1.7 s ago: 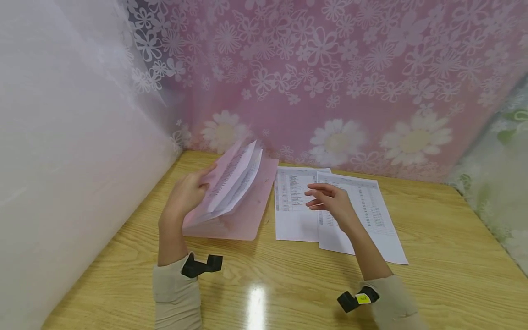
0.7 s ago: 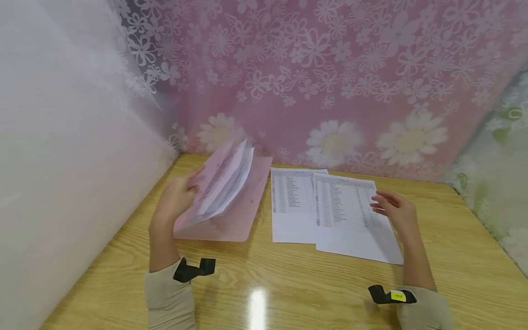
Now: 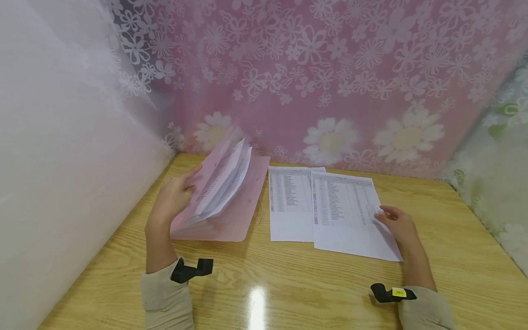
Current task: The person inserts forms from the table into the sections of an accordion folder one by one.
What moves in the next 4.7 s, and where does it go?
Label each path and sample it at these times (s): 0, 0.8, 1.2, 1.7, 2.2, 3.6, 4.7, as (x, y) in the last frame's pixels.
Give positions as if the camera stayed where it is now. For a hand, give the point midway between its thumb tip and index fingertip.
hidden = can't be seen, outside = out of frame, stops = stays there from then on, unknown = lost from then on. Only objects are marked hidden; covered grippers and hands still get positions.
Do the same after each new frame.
white printed form: (351, 214) (352, 212) (353, 213) (353, 216) (354, 217) (345, 201) (315, 192)
right hand: (382, 209) (381, 214) (383, 215) (384, 217) (388, 216) (377, 206) (352, 194)

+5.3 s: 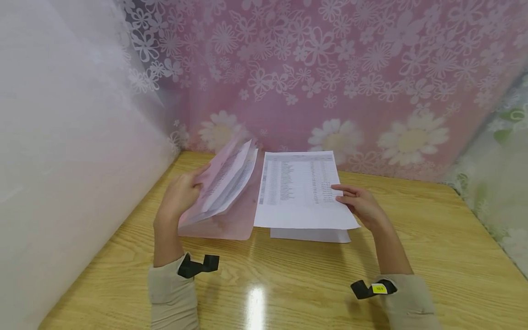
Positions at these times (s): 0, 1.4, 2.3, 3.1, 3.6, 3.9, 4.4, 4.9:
white printed form: (302, 189) (276, 186) (260, 186) (254, 188) (250, 190) (246, 193) (242, 193) (239, 194)
right hand: (338, 191) (312, 184) (294, 184) (277, 185) (265, 188) (258, 190) (251, 192) (248, 194)

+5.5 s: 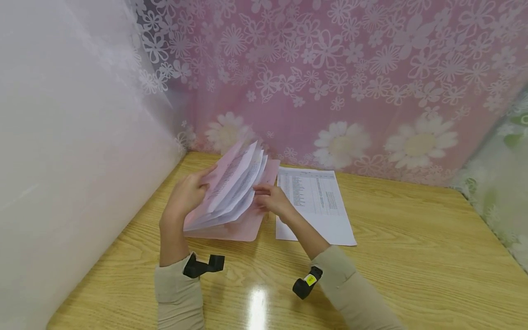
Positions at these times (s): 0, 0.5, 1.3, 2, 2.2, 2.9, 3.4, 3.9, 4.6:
white printed form: (312, 204) (312, 204) (312, 204) (316, 203) (316, 204) (318, 205) (321, 204) stops
right hand: (260, 193) (286, 192) (342, 205) (346, 212) (344, 214) (343, 216) (346, 214) stops

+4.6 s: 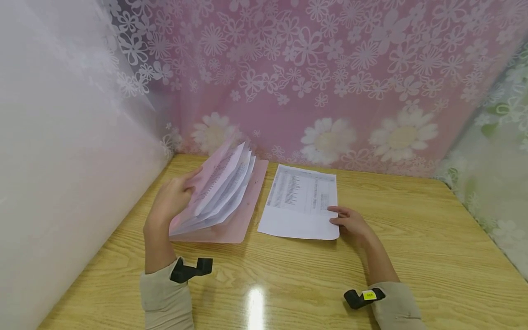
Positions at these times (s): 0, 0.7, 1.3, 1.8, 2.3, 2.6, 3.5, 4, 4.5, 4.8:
white printed form: (302, 202) (309, 187) (298, 185) (292, 185) (281, 188) (274, 191) (261, 194) (254, 194) (250, 196) (248, 197)
right hand: (335, 213) (341, 200) (332, 198) (325, 199) (317, 201) (311, 204) (296, 205) (286, 203) (273, 203) (266, 202)

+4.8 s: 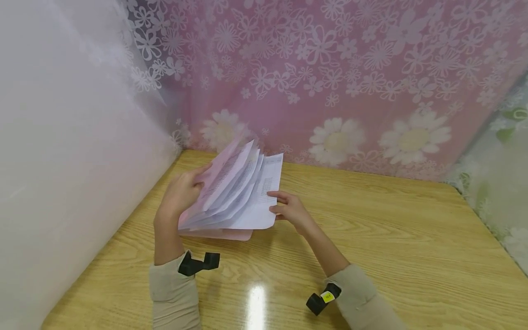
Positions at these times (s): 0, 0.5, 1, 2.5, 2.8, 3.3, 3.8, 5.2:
pink accordion folder: (229, 192) (228, 192) (228, 192) (228, 192) (230, 192) (231, 192) (232, 192) (240, 194)
left hand: (212, 172) (212, 172) (211, 173) (213, 172) (214, 173) (217, 172) (218, 173) (231, 173)
right hand: (274, 200) (266, 200) (267, 196) (263, 194) (263, 195) (265, 195) (266, 194) (285, 202)

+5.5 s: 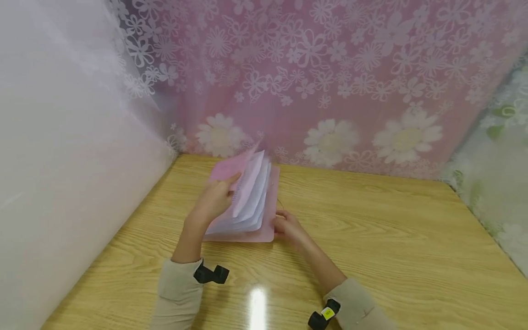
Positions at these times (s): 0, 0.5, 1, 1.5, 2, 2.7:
left hand: (242, 183) (264, 202) (277, 225) (276, 231) (273, 231) unknown

